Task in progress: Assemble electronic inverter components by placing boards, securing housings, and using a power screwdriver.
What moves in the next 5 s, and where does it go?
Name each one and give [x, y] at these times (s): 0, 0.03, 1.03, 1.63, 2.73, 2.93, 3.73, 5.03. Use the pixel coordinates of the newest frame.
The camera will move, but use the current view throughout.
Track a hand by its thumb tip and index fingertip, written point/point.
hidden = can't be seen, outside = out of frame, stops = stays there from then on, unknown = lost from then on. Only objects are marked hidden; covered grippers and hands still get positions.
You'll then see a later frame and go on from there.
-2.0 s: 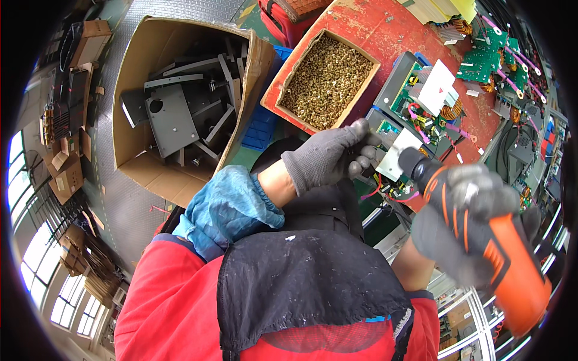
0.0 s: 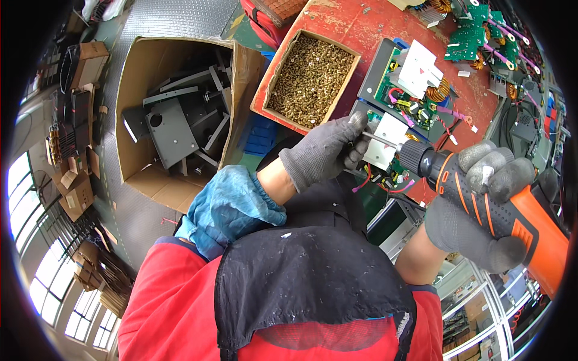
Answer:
orange electric screwdriver: [495, 208] [496, 209] [505, 243] [510, 249] [503, 182] [502, 179] [502, 176] [504, 173]
inverter board on grey metal plate: [408, 88] [408, 88] [408, 88] [408, 88] [411, 90] [412, 91] [413, 102] [418, 104]
left hand: [359, 110]/[362, 136] [360, 111]/[362, 137] [397, 118]/[394, 159] [410, 126]/[403, 156] [405, 65]/[378, 67] [408, 67]/[381, 68] [424, 68]/[422, 63] [423, 71]/[423, 64]
right hand: [505, 280]/[501, 192] [506, 282]/[502, 195] [498, 317]/[532, 245] [500, 314]/[529, 247] [502, 171]/[511, 154] [490, 163]/[506, 147] [494, 157]/[508, 140] [493, 152]/[511, 141]

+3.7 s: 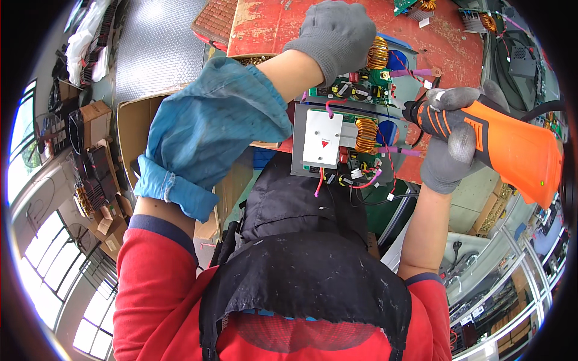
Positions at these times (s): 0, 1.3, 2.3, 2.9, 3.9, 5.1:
orange electric screwdriver: [486, 137] [487, 133] [529, 173] [524, 150] [539, 128] [498, 46]
inverter board on grey metal plate: [363, 79] [364, 80] [355, 57] [355, 57] [355, 57] [351, 76]
left hand: [352, 37]/[351, 33] [353, 42]/[352, 34] [314, 35]/[332, 43] [320, 45]/[338, 68] [305, 33]/[330, 74] [306, 42]/[316, 26]
right hand: [460, 114]/[483, 81] [458, 107]/[487, 81] [551, 256]/[551, 146] unknown

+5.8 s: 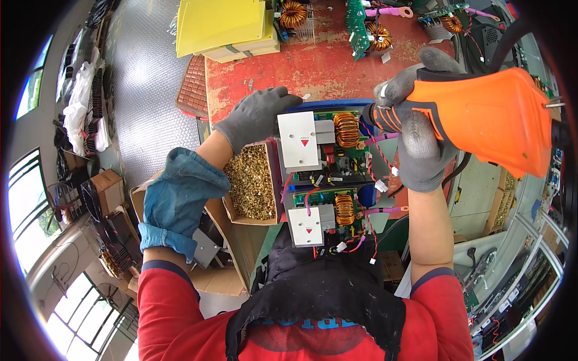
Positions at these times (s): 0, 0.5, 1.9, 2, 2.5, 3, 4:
orange electric screwdriver: [462, 113] [446, 108] [172, 295] [173, 292] [159, 294] [236, 109] [246, 79]
inverter board on grey metal plate: [327, 144] [330, 141] [284, 171] [284, 171] [284, 171] [332, 139] [331, 134]
left hand: [289, 127]/[297, 100] [291, 124]/[297, 103] [235, 152]/[252, 166] [234, 154]/[252, 169] [233, 157]/[259, 175] [305, 161]/[295, 161] [308, 159]/[294, 161]
right hand: [390, 108]/[403, 66] [376, 106]/[397, 58] outside/[219, 239] outside/[220, 239] outside/[191, 271] [214, 112]/[228, 19] [232, 95]/[223, 56]

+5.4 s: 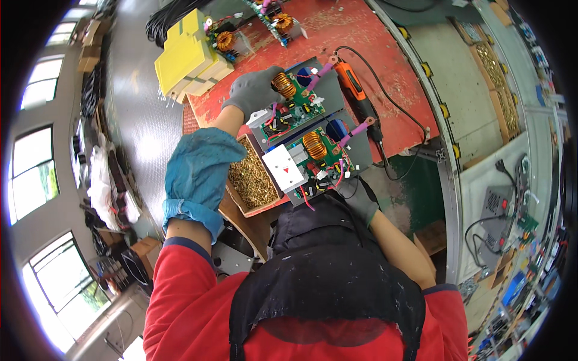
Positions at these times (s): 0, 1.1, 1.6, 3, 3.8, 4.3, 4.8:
inverter board on grey metal plate: [294, 104] outside [533, 185] [502, 211] [497, 208] [506, 241] [506, 241]
inverter board on grey metal plate: [316, 161] [529, 251] [501, 256] [512, 250] [512, 250] [512, 250] [505, 243]
grey housing with power cord: [497, 221] [497, 221] [497, 221] [489, 200] [491, 203] [476, 196] [490, 236]
left hand: [281, 101]/[280, 73] outside [538, 177]/[536, 172] [484, 215]/[480, 209] [502, 201]/[501, 201] [497, 185]/[492, 179] [493, 258]/[495, 259]
right hand: [331, 183]/[328, 184] [507, 264]/[508, 258] [501, 256]/[496, 256] [510, 218]/[511, 222] [503, 217]/[509, 221] [507, 238]/[506, 237] [505, 247]/[509, 250]

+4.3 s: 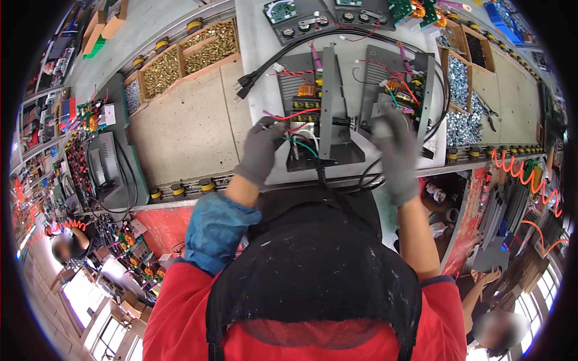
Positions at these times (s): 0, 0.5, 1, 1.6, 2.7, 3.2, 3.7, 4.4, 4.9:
inverter board on grey metal plate: [415, 95] [415, 74] [410, 68] [404, 85] [447, 100] stops
grey housing with power cord: [309, 135] [396, 144] stops
grey housing with power cord: [387, 97] [394, 97] [382, 105] [384, 102] [433, 122] stops
red pneumatic screwdriver: [484, 197] [484, 197] [484, 197] [484, 197] [484, 197] hidden hidden [462, 175] [442, 194]
white pallet tray: [348, 99] [348, 99] [348, 99] [348, 99] [409, 100] [470, 119] stops
left hand: [281, 125]/[280, 119] [412, 141]/[419, 132] [391, 138]/[390, 134] [380, 104]/[379, 97] [276, 138]/[274, 134] [243, 132]/[246, 132] [270, 133]/[269, 123] [419, 105]/[422, 118] [444, 130]/[436, 140]
right hand: [378, 123]/[383, 106] [421, 78]/[434, 59] [415, 69]/[424, 49] [400, 98]/[417, 81] [478, 151]/[484, 143] [467, 206]/[463, 199] [478, 184]/[474, 177] [449, 193]/[447, 151] [438, 213]/[429, 180]

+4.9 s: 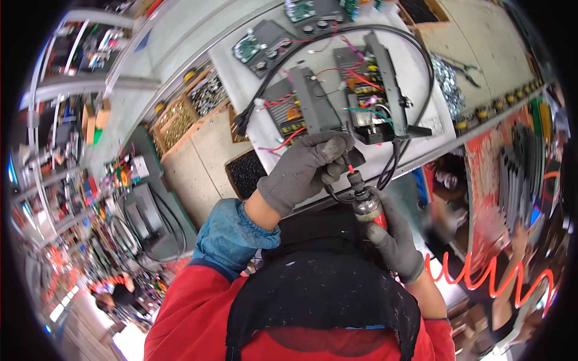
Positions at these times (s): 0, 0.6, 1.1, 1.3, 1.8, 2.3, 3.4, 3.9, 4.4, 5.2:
inverter board on grey metal plate: [377, 88] [388, 95] [388, 96] [388, 96] [392, 94] [392, 94] [390, 93] [394, 87] [394, 87] [386, 84]
grey housing with power cord: [372, 119] [377, 139] [381, 143] [383, 143] [385, 141] [388, 142] [386, 136] [376, 108] [376, 108] [396, 120]
red pneumatic screwdriver: [368, 208] [383, 192] [383, 190] [384, 190] [385, 187] [386, 189] [397, 183] [401, 204] [392, 211] [408, 191]
left hand: [335, 139]/[351, 147] [374, 82]/[386, 82] [374, 81]/[381, 80] [375, 80]/[381, 80] [379, 79]/[388, 77] [382, 79]/[387, 78] [382, 77]/[392, 78] [376, 121]/[386, 118] [393, 133]/[393, 130] [383, 141]/[404, 118]
right hand: [370, 230]/[371, 189] [373, 202]/[389, 186] [373, 196]/[392, 178] [372, 194]/[393, 177] [374, 193]/[395, 174] [374, 192]/[395, 174] [384, 191]/[409, 174] [410, 221]/[405, 191] [398, 227]/[396, 200] [400, 208]/[408, 181]

